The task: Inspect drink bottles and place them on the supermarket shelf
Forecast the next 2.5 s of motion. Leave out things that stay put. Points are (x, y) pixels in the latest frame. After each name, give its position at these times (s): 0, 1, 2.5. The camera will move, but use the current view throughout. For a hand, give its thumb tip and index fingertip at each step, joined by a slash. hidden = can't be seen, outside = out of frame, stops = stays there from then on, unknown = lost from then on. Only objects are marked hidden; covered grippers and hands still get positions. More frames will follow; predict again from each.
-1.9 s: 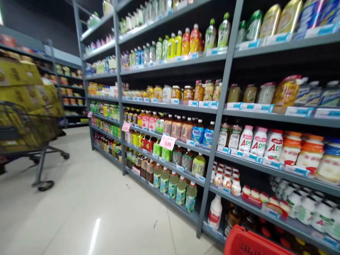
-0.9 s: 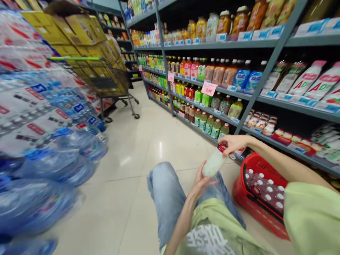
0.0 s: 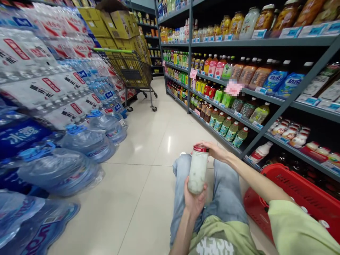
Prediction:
white fruit jar with red lid: (198, 169) (217, 131) (218, 134)
right hand: (201, 143)/(194, 148) (220, 116)/(217, 120) (223, 118)/(219, 122)

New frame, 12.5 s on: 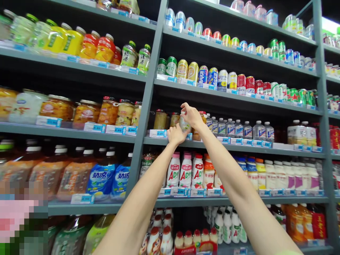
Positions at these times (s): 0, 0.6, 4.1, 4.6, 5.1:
right hand: (185, 113)/(182, 107) (200, 130)/(209, 125) unknown

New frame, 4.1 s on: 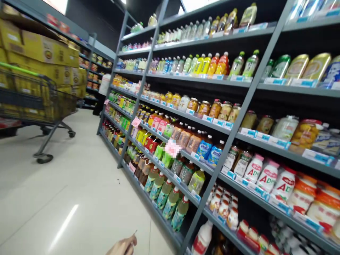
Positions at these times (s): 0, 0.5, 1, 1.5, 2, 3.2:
yellow mixed fruit jar with red lid: hidden hidden outside (225, 245) (185, 221) (188, 230)

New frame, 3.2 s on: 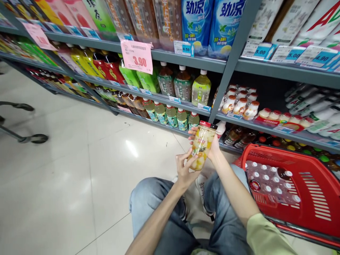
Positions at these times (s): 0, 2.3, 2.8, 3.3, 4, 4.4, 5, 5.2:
yellow mixed fruit jar with red lid: (202, 146) hidden hidden (218, 157) (206, 161) (218, 168) (279, 222) (289, 211)

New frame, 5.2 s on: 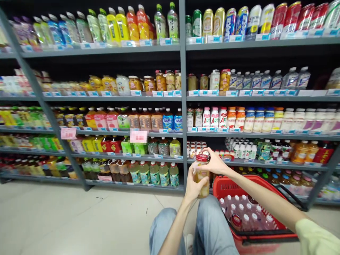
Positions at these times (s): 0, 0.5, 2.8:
yellow mixed fruit jar with red lid: (202, 176) (202, 176) (199, 74)
right hand: (198, 168)/(201, 153) (199, 174)/(199, 155) (194, 73)/(204, 66)

